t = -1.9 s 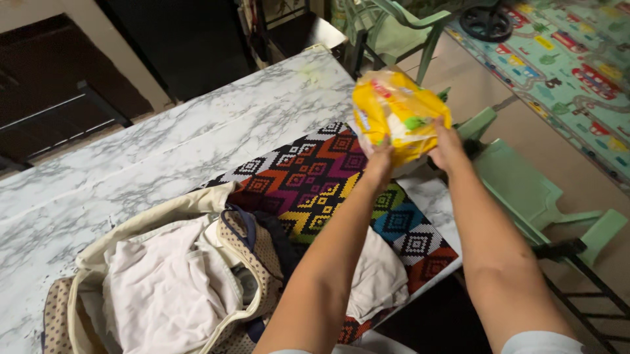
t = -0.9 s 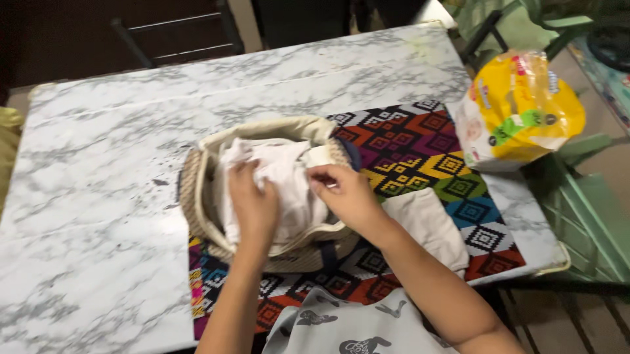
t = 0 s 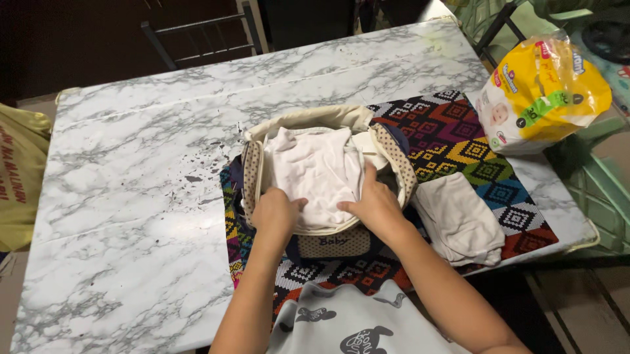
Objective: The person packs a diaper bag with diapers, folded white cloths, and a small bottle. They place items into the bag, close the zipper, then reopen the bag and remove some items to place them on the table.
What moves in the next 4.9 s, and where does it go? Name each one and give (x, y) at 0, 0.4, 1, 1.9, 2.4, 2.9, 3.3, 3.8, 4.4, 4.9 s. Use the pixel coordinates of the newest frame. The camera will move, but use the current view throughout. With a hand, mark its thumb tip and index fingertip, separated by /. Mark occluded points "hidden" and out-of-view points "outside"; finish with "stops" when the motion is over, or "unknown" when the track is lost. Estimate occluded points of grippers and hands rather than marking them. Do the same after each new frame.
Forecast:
folded white cloth: (315, 177) (323, 182) (436, 145) (463, 207) (461, 208) (472, 208) (526, 180) (506, 192) (515, 179) (509, 191)
folded white cloth: (458, 220) (458, 220) (458, 220) (451, 238) (447, 248) (461, 250) hidden hidden hidden hidden
left hand: (304, 202)/(277, 199) (291, 198)/(295, 182) (373, 148)/(382, 133) (440, 199)/(434, 191) (437, 207)/(409, 194) (473, 203)/(473, 202) (526, 178)/(527, 169) (498, 188)/(493, 182) (479, 184)/(468, 169) (334, 170)/(328, 156)
right hand: (339, 204)/(369, 162) (352, 183)/(355, 165) (478, 163)/(474, 140) (469, 222)/(486, 213) (460, 234)/(477, 233) (494, 221)/(477, 230) (555, 197)/(541, 190) (526, 205)/(525, 205) (525, 189)/(565, 182) (353, 182)/(355, 158)

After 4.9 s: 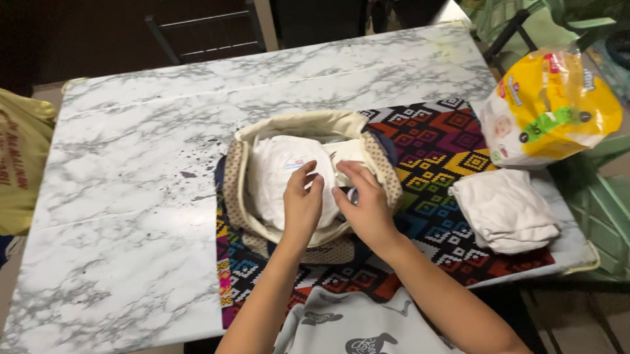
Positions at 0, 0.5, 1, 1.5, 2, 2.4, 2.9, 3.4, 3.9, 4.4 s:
white diaper with blue logo: (285, 177) (285, 177) (293, 183) (293, 180) (290, 180) (325, 156) (454, 198) (427, 221) (426, 220) (422, 230)
left hand: (319, 178)/(315, 163) (293, 194)/(274, 172) (277, 190)/(258, 182) (278, 189)/(259, 183) (271, 179)/(265, 182) (285, 171)/(274, 170) (431, 215)/(428, 199) (410, 234)/(403, 222) (419, 255)/(416, 245) (278, 189)/(255, 172)
right hand: (336, 192)/(340, 168) (319, 190)/(328, 166) (307, 200)/(332, 169) (301, 196)/(331, 171) (301, 197)/(328, 165) (352, 170)/(351, 151) (468, 205)/(479, 195) (441, 225)/(464, 213) (437, 215)/(448, 205) (302, 200)/(313, 175)

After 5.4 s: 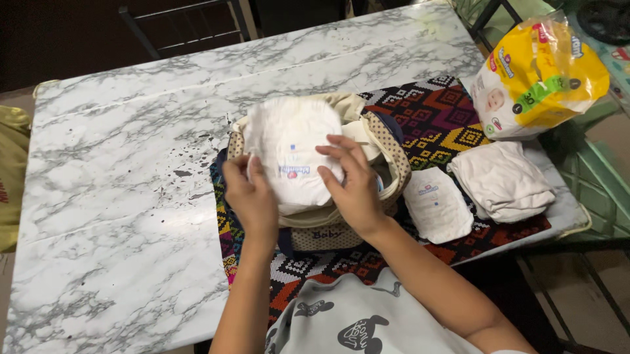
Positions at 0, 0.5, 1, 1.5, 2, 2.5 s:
white diaper with blue logo: (293, 152) (402, 224) (480, 188) (435, 201) (436, 198) (478, 203)
left hand: (255, 160)/(249, 161) (402, 190)/(437, 169) (449, 197)/(436, 193) (414, 201)/(401, 192) (417, 208)/(406, 208) (373, 196)/(371, 189)
right hand: (321, 172)/(320, 153) (431, 217)/(440, 161) (502, 174)/(511, 165) (455, 189)/(463, 180) (456, 190)/(456, 183) (407, 161)/(403, 154)

